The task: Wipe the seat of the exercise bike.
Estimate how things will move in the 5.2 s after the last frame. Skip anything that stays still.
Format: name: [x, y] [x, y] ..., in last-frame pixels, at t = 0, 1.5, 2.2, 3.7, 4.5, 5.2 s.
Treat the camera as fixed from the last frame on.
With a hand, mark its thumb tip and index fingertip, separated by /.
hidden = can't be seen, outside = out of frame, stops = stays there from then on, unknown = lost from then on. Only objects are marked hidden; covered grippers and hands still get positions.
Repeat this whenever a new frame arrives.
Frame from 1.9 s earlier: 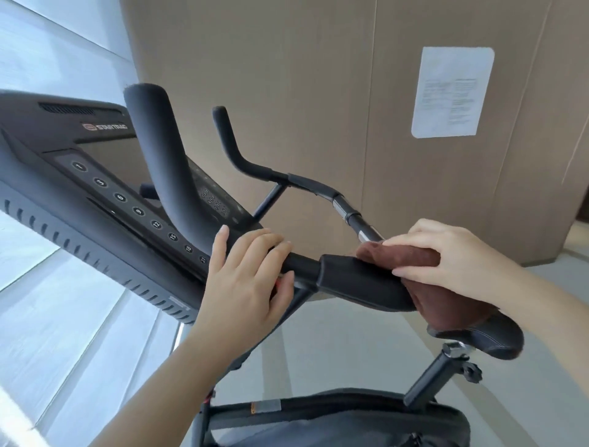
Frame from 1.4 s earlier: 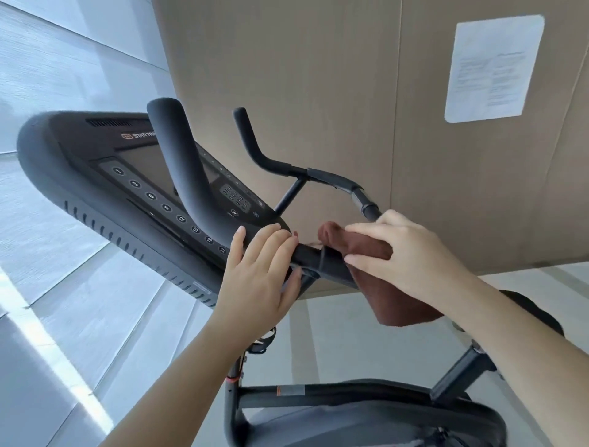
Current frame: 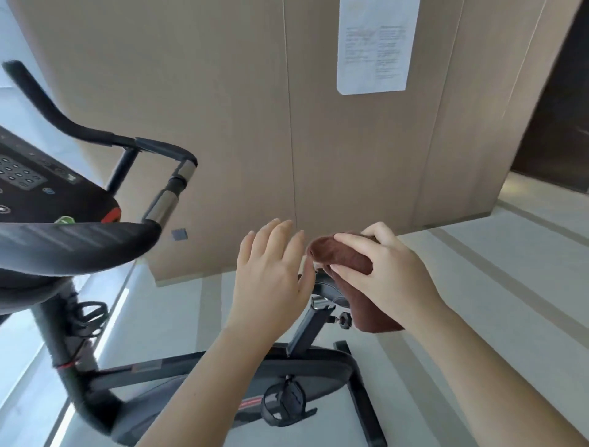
brown cleaning cloth: [354, 278] [421, 151] [328, 137] [160, 118] [101, 124] [67, 93]
left hand: [304, 253]/[297, 240] [408, 147]/[399, 147] [314, 144]/[309, 139] [162, 116]/[147, 113] [90, 122]/[70, 108] [89, 176]/[58, 163]
right hand: [332, 265]/[332, 236] [412, 148]/[408, 139] [322, 134]/[316, 126] [155, 112]/[145, 102] [88, 121]/[82, 103] [60, 87]/[43, 63]

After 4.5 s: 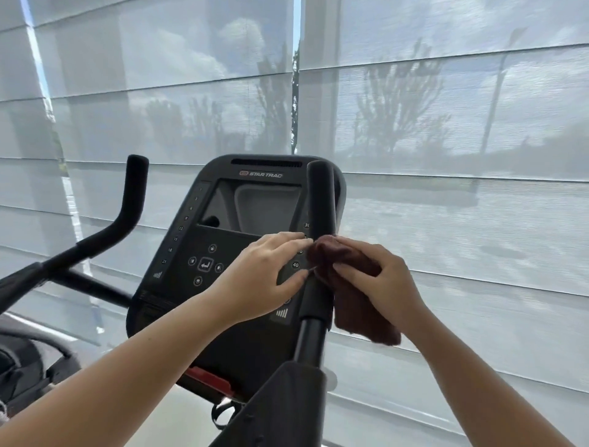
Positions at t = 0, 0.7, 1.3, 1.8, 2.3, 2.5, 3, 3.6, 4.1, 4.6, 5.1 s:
brown cleaning cloth: [354, 286] [342, 214] [327, 204] [334, 262] [326, 274] [326, 318] [318, 350] [333, 213] [345, 207] [341, 215] [340, 289]
left hand: [306, 269]/[314, 236] [281, 325]/[288, 287] [279, 330]/[289, 291] [195, 375]/[227, 326] outside outside outside [285, 280]/[290, 228] [333, 292]/[322, 250] [333, 307]/[323, 255] [315, 330]/[320, 294]
right hand: [332, 268]/[330, 238] [325, 203]/[334, 164] [306, 193]/[312, 156] [305, 247]/[302, 216] [298, 257]/[294, 232] [293, 294]/[286, 278] [287, 323]/[274, 305] [324, 190]/[337, 172] [342, 184]/[348, 167] [343, 190]/[347, 183] [340, 259]/[341, 253]

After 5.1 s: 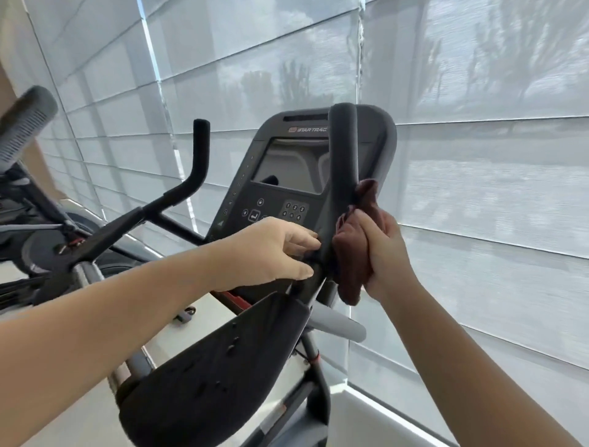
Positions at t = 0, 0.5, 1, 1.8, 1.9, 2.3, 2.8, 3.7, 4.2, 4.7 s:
brown cleaning cloth: [355, 241] [281, 331] [222, 350] [176, 422] [196, 380] [141, 436] [143, 398] [114, 398] [103, 374] [100, 352]
left hand: [310, 273]/[325, 243] [149, 378]/[179, 327] [139, 442]/[156, 379] [120, 423]/[144, 372] [124, 403]/[140, 356] [111, 400]/[139, 357] [123, 398]/[137, 359] [111, 353]/[118, 305] [102, 344]/[114, 301] [98, 347]/[107, 296]
right hand: [356, 210]/[361, 205] [243, 290]/[254, 267] [182, 317]/[207, 283] [159, 375]/[180, 336] [173, 333]/[193, 304] [137, 380]/[155, 344] [139, 344]/[161, 323] [116, 351]/[136, 360] [65, 406]/[136, 310] [81, 359]/[118, 303]

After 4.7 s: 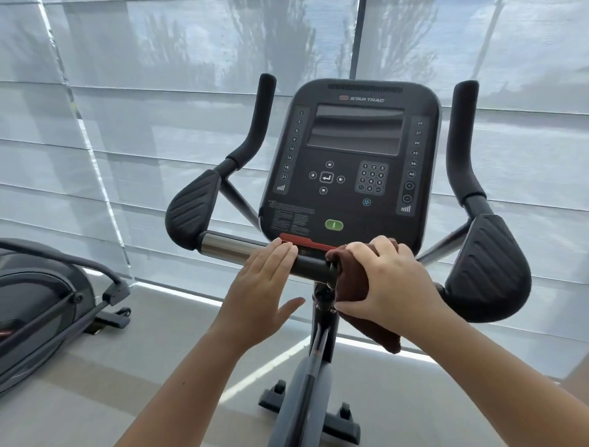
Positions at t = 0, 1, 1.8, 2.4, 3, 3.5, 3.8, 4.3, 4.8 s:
brown cleaning cloth: [359, 288] [415, 301] [477, 290] [512, 322] [515, 333] [527, 296] [506, 249] [508, 272] [535, 295]
left hand: [296, 301]/[289, 253] [345, 296]/[326, 263] [387, 295]/[380, 275] [428, 301]/[421, 283] [428, 311]/[425, 284] [486, 314]/[498, 284] [483, 312]/[500, 282] [489, 310]/[507, 281] [481, 310]/[499, 281]
right hand: [333, 301]/[342, 248] [387, 313]/[383, 256] [462, 277]/[457, 234] [487, 308]/[476, 267] [490, 316]/[482, 278] [542, 269]/[540, 253] [520, 229]/[511, 220] [509, 253]/[512, 239] [530, 272]/[541, 243]

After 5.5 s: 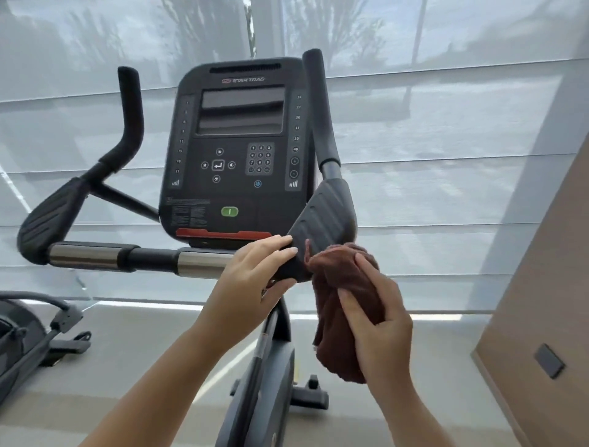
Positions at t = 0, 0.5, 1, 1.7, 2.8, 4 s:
brown cleaning cloth: [342, 309] [316, 262] [303, 259] [251, 268] [213, 268] [238, 272]
left hand: [291, 278]/[291, 249] [263, 276]/[261, 252] [251, 276]/[247, 251] [203, 266]/[211, 247] [184, 266]/[185, 245] [165, 268]/[167, 250]
right hand: [337, 289]/[352, 256] [297, 251]/[290, 223] [280, 232]/[274, 209] [241, 312]/[216, 221] [195, 283]/[209, 235] [211, 280]/[229, 242]

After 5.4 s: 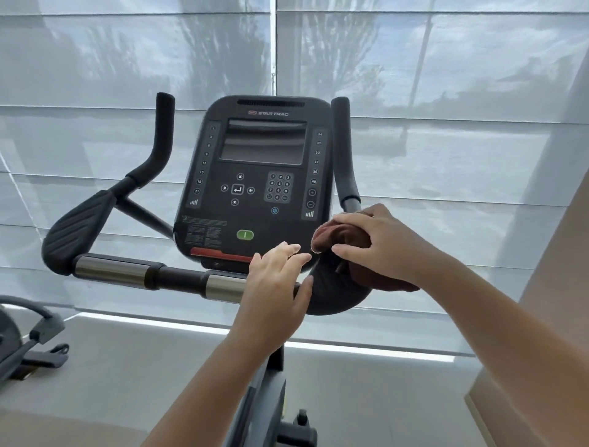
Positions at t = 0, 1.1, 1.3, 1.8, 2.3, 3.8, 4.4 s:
brown cleaning cloth: [359, 256] [382, 350] [377, 436] outside outside outside outside
left hand: [305, 276]/[305, 256] [320, 384]/[305, 363] outside/[275, 442] outside outside outside outside
right hand: [332, 246]/[327, 214] [375, 361]/[366, 310] [363, 436]/[342, 379] outside outside outside outside

